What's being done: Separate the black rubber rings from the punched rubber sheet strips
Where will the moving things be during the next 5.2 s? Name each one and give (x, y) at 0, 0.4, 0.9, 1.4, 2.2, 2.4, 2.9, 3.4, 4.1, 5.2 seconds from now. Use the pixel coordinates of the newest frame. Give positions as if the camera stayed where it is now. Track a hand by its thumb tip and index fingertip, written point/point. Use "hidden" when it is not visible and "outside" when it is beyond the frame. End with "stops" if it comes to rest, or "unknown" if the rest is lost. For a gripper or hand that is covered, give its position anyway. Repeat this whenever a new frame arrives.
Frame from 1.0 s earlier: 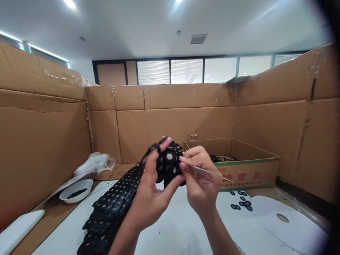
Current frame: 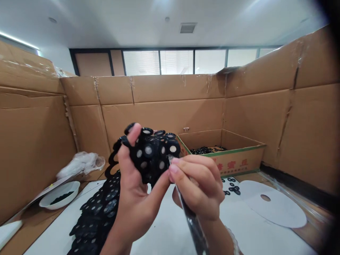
black punched rubber sheet with rings: (151, 155) (157, 154) (147, 155) (142, 158) (160, 164) (171, 167) (171, 162) (155, 160) (147, 142) (160, 150)
thin metal blade: (189, 212) (187, 205) (178, 205) (213, 171) (217, 146) (227, 143) (222, 144) (190, 198) (163, 198) (175, 177)
right hand: (174, 170)/(165, 181) (176, 169)/(167, 172) (172, 162)/(168, 170) (177, 161)/(189, 169) (198, 140)/(210, 145) (209, 136)/(219, 143) (200, 135)/(210, 144) (167, 172)/(165, 183) (158, 176)/(147, 179) (169, 159)/(161, 164)

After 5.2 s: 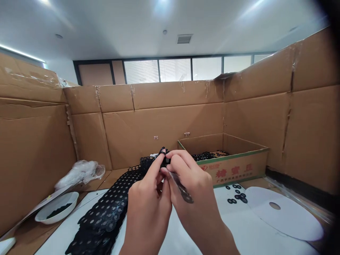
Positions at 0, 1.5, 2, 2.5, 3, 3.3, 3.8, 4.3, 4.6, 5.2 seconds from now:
black punched rubber sheet with rings: (163, 157) (159, 160) (161, 170) (173, 187) (159, 167) (159, 161) (153, 167) (153, 168) (146, 160) (141, 157)
thin metal blade: (180, 186) (176, 189) (215, 187) (222, 152) (206, 156) (209, 152) (224, 184) (194, 176) (185, 180) (163, 202)
left hand: (167, 178)/(168, 155) (164, 181)/(167, 156) (169, 173)/(160, 152) (174, 187)/(172, 164) (155, 160)/(144, 146) (162, 167)/(153, 138) (151, 160)/(151, 140) (149, 159)/(158, 146) (154, 159)/(148, 138) (143, 162)/(139, 139)
right hand: (172, 166)/(164, 171) (166, 170)/(160, 178) (174, 169)/(173, 175) (195, 147)/(204, 162) (174, 155)/(182, 167) (179, 151)/(186, 161) (182, 161)/(184, 169) (177, 163)/(175, 155) (166, 172)/(162, 169) (151, 181)/(146, 179)

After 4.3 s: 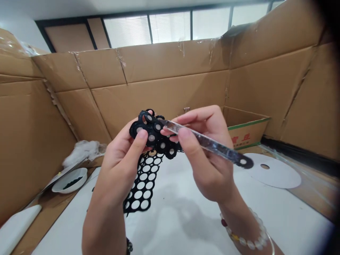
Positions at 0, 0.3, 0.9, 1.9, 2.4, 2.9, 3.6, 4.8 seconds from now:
black punched rubber sheet with rings: (152, 138) (144, 131) (137, 126) (150, 122) (151, 128) (155, 130) (174, 139) (157, 143)
thin metal blade: (202, 141) (191, 146) (168, 169) (174, 157) (195, 165) (206, 171) (234, 136) (236, 134)
left hand: (148, 129)/(156, 116) (153, 129)/(143, 107) (140, 132)/(132, 105) (159, 142)/(145, 107) (163, 141)/(142, 109) (172, 144)/(156, 113) (176, 137)/(175, 127) (182, 147)/(184, 131)
right hand: (180, 129)/(179, 120) (169, 140)/(164, 137) (152, 151)/(146, 148) (166, 142)/(154, 136) (165, 141)/(164, 142) (175, 142)/(170, 141) (199, 127)/(196, 127) (193, 131)/(190, 131)

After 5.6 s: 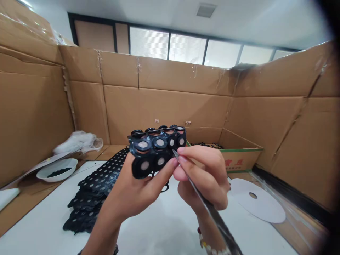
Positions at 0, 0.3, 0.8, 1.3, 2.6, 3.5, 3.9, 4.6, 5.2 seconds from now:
black punched rubber sheet with rings: (156, 149) (167, 148) (170, 155) (169, 155) (169, 153) (161, 152) (154, 148) (152, 148) (149, 142)
thin metal blade: (205, 204) (208, 196) (249, 184) (239, 190) (244, 152) (258, 152) (222, 148) (217, 154) hidden
left hand: (176, 162)/(188, 149) (189, 161)/(201, 152) (193, 172)/(207, 156) (185, 175)/(193, 163) (175, 163)/(178, 173) (182, 164)/(179, 176) (173, 155)/(169, 153) (171, 156)/(178, 152) (156, 155)/(165, 151)
right hand: (182, 159)/(176, 165) (184, 162)/(180, 162) (207, 158)/(194, 162) (197, 161)/(187, 165) (203, 140)/(196, 148) (218, 143)/(208, 154) (199, 141)/(198, 148) (202, 144)/(198, 147) unknown

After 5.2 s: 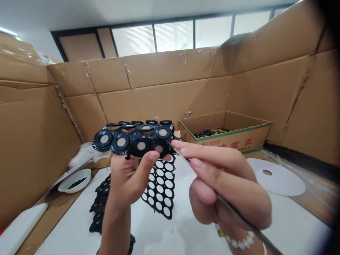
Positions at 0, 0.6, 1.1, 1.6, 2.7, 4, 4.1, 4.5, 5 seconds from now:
black punched rubber sheet with rings: (139, 140) (132, 150) (138, 155) (141, 144) (149, 142) (80, 143) (75, 146) (127, 142) (157, 143)
thin metal blade: hidden hidden (205, 201) (194, 150) (211, 133) (219, 123) (219, 121) (161, 139) (183, 132)
left hand: (149, 152)/(158, 146) (156, 156)/(155, 142) (168, 166)/(176, 151) (161, 149)/(172, 145) (165, 146)/(172, 156) (74, 138)/(78, 143) (75, 135)/(80, 140) (136, 127)/(138, 136) (169, 138)/(173, 149)

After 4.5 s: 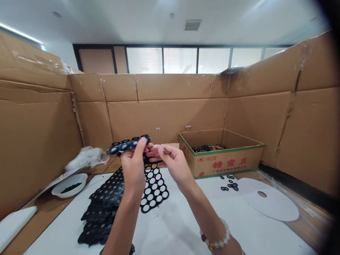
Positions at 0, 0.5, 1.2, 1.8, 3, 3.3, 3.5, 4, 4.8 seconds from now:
black punched rubber sheet with rings: (135, 150) (162, 153) (167, 154) (143, 157) (170, 161) (158, 152) (150, 149) (155, 153) (170, 160)
thin metal blade: (166, 151) (185, 146) (191, 151) (236, 181) (191, 184) (182, 164) (172, 155) (187, 149) (224, 136)
left hand: (145, 138)/(145, 146) (173, 150)/(175, 161) (178, 150)/(184, 152) (156, 145)/(169, 151) (188, 165)/(193, 147) (172, 147)/(175, 140) (162, 144)/(168, 141) (170, 150)/(174, 152) (185, 159)/(198, 153)
right hand: (156, 144)/(150, 151) (174, 140)/(175, 149) (179, 142)/(179, 153) (214, 162)/(206, 156) (186, 165)/(180, 178) (172, 152)/(169, 154) (163, 149)/(162, 151) (178, 146)/(172, 145) (208, 135)/(206, 140)

